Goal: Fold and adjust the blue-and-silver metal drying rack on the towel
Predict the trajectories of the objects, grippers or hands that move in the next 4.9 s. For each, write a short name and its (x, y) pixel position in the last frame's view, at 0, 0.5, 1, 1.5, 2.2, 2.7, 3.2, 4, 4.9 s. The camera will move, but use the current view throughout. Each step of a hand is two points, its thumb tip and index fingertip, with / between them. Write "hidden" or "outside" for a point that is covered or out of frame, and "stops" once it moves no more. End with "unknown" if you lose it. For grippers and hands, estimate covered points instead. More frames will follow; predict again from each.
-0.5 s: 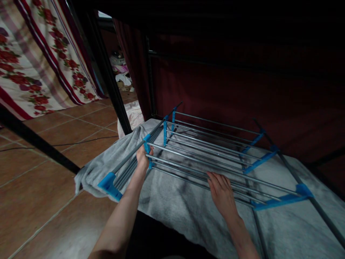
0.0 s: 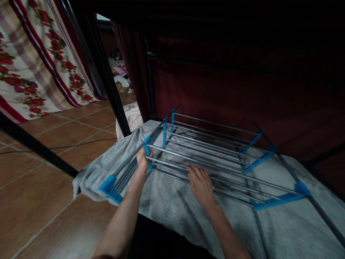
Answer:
right hand: (192, 176)/(186, 169) (171, 169)/(167, 163) (156, 164)/(153, 159) (156, 163)/(150, 156) (157, 162)/(150, 156) (156, 162)/(152, 156) (173, 167)/(169, 161) (184, 172)/(177, 165) (182, 171)/(177, 165)

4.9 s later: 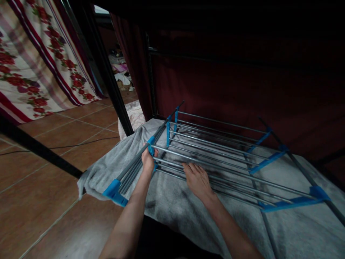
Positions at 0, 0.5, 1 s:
right hand: (188, 172)/(182, 165) (165, 164)/(162, 159) (158, 160)/(155, 154)

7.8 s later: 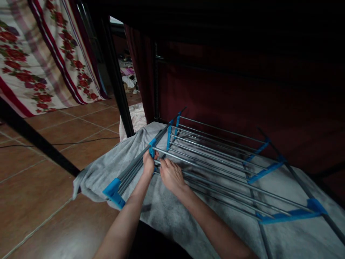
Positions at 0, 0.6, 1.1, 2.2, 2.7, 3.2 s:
right hand: (162, 168)/(160, 163) (159, 164)/(154, 158) (154, 161)/(155, 160) stops

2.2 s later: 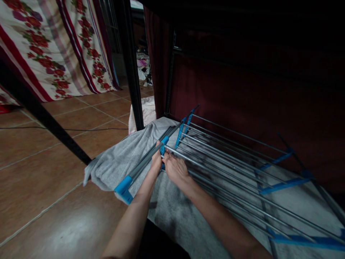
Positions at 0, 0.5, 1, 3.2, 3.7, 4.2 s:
blue-and-silver metal drying rack: (219, 170) (219, 169) (219, 170) (217, 167) (213, 168) (207, 166)
right hand: (164, 159)/(164, 157) (164, 159)/(164, 157) (164, 159)/(166, 157) (165, 159)/(167, 155) (186, 187)/(183, 178) (229, 224)/(227, 207)

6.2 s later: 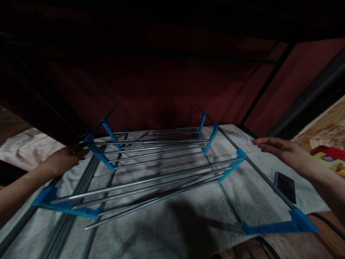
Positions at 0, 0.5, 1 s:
left hand: (96, 146)/(88, 149) (104, 138)/(102, 129) (154, 144)/(156, 143)
right hand: (258, 142)/(252, 142) (207, 117)/(207, 116) (210, 122)/(209, 126)

